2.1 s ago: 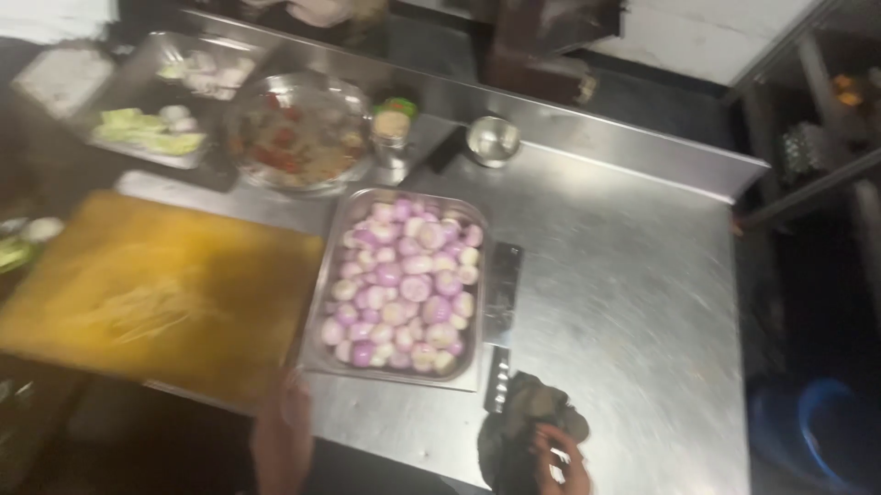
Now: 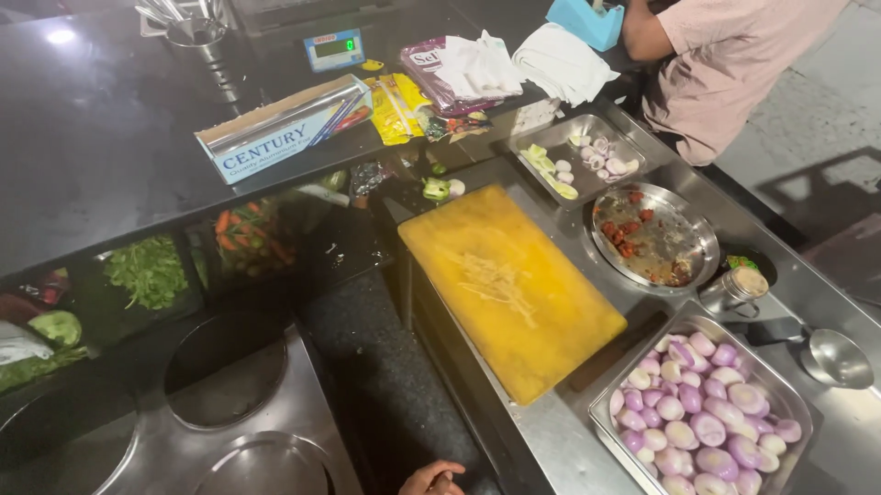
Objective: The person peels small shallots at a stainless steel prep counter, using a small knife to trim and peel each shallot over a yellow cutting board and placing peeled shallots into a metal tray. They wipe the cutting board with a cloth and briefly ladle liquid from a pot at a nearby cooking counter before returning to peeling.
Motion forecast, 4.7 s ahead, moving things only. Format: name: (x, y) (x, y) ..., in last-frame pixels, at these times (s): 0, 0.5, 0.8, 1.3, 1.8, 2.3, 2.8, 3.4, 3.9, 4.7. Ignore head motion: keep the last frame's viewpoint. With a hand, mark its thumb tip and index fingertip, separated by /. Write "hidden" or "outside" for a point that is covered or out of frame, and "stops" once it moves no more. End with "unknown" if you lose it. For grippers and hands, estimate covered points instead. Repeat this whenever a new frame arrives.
steel cleaver: hidden hidden hidden (525, 300) (497, 219) (505, 223) (498, 231) (489, 250) (514, 282) (485, 310)
left hand: (449, 475)/(459, 477) (441, 463)/(450, 466) (439, 423)/(452, 424) (417, 311)/(421, 303) (422, 215)/(401, 207) (420, 221)/(405, 217) (447, 265)/(429, 259) (448, 266)/(430, 259) (418, 254)/(408, 249) (420, 203)/(423, 205)

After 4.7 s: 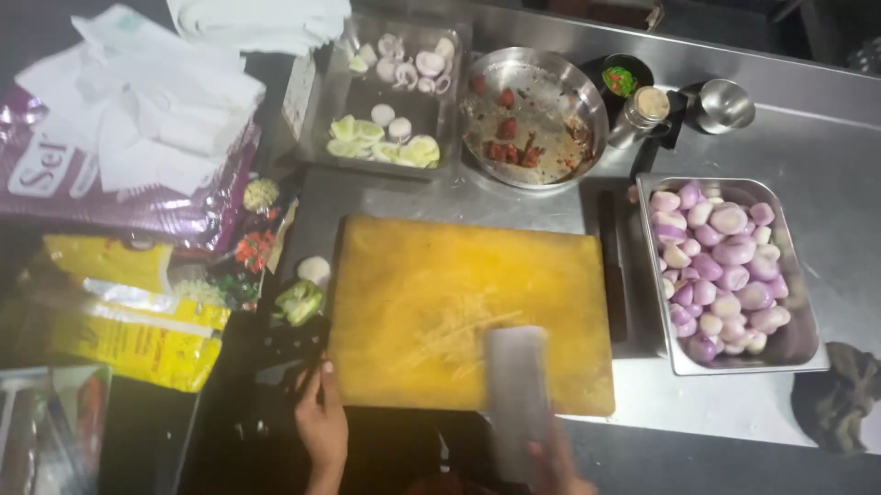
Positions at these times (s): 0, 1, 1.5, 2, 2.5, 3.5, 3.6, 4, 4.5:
steel cleaver: (518, 400) (509, 389) (515, 432) (564, 412) (536, 419) (515, 397) (513, 401) (519, 398) (502, 380)
left hand: (325, 367)/(325, 355) (385, 340)/(377, 310) (373, 345)/(366, 315) (369, 350)/(364, 320) (497, 433)/(505, 441) (495, 427)/(502, 428) (490, 425)/(497, 426) (499, 420)/(504, 423) (489, 412)/(495, 415)
right hand: (524, 442)/(543, 410) (540, 442)/(565, 403) (543, 477)/(562, 429) (567, 476)/(591, 431) (538, 465)/(573, 433) (513, 450)/(545, 403) (512, 452)/(547, 402) (519, 446)/(555, 400) (507, 435)/(541, 385)

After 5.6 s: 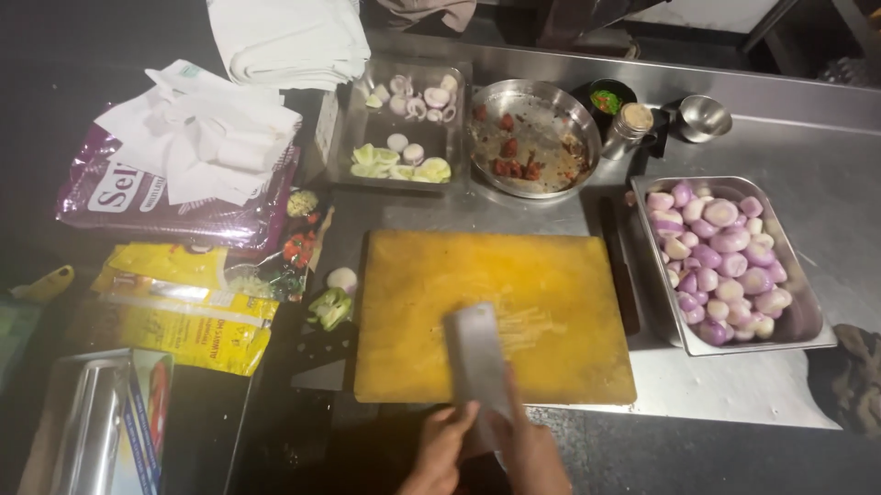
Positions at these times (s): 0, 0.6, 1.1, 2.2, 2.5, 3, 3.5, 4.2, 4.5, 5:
steel cleaver: (479, 374) (458, 363) (464, 366) (582, 309) (570, 308) (594, 304) (437, 319) (455, 330) (534, 293) (450, 261)
left hand: (472, 401)/(479, 404) (456, 395)/(465, 406) (466, 399)/(475, 402) (364, 342)/(354, 329) (368, 343)/(360, 330) (365, 346)/(359, 331) (362, 348)/(360, 330) (357, 344)/(358, 328) (353, 343)/(357, 327) (350, 346)/(357, 329)
right hand: (496, 417)/(519, 364) (479, 408)/(499, 356) (490, 409)/(511, 358) (588, 346)/(611, 346) (564, 347)/(584, 341) (596, 340)/(607, 340) (455, 348)/(473, 334) (487, 364)/(499, 341) (536, 325)/(552, 323) (465, 306)/(489, 285)

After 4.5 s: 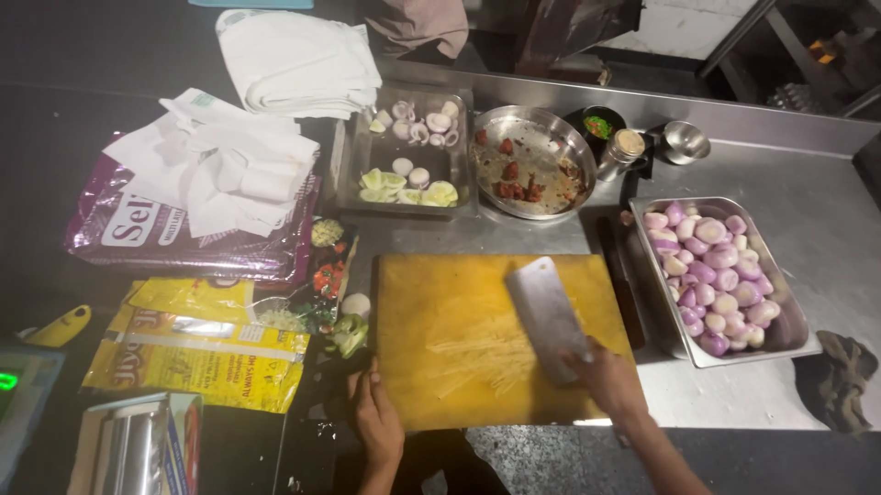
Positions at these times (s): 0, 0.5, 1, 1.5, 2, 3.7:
steel cleaver: (548, 319) (464, 288) (474, 333) (551, 399) (561, 382) (473, 394)
right hand: (553, 351)/(566, 348) (483, 334)/(503, 312) (500, 365)/(514, 330) (585, 435)/(600, 425) (579, 423)/(597, 416) (497, 436)/(512, 419)

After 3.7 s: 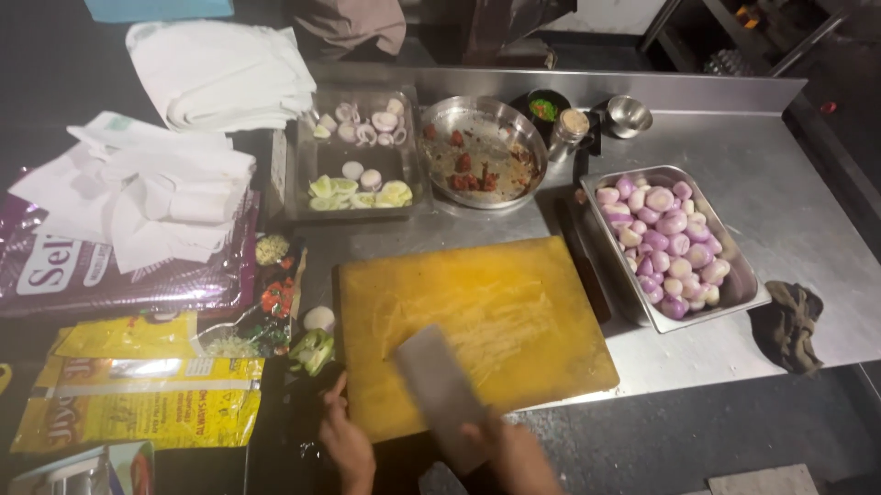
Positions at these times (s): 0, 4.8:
right hand: (471, 434)/(485, 414) outside

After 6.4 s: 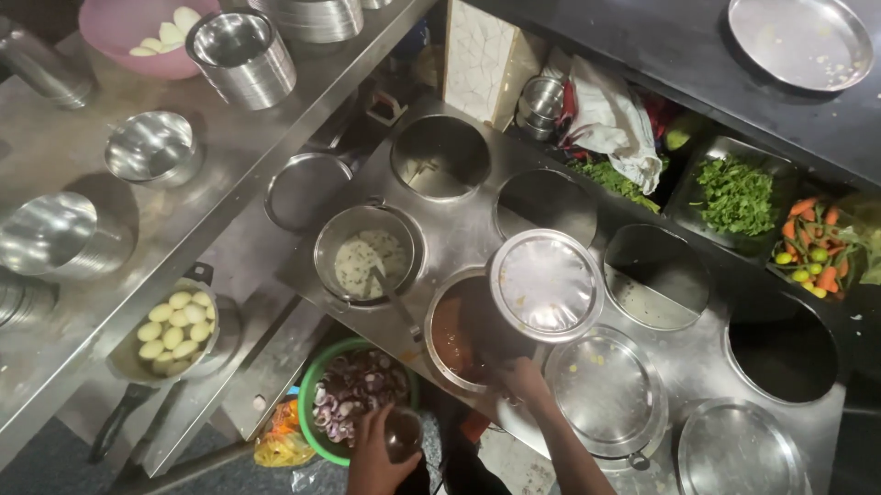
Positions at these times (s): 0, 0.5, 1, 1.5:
long-handled ladle: (497, 371) (487, 404) (517, 431) (511, 430)
small steel bowl: (399, 433) (421, 435) (449, 414) (457, 399)
left hand: (419, 457)/(388, 400) (439, 464)/(406, 397) (467, 439)/(433, 378) (475, 424)/(439, 363)
right hand: (502, 372)/(497, 375) (534, 464)/(523, 473) outside outside/(556, 491)

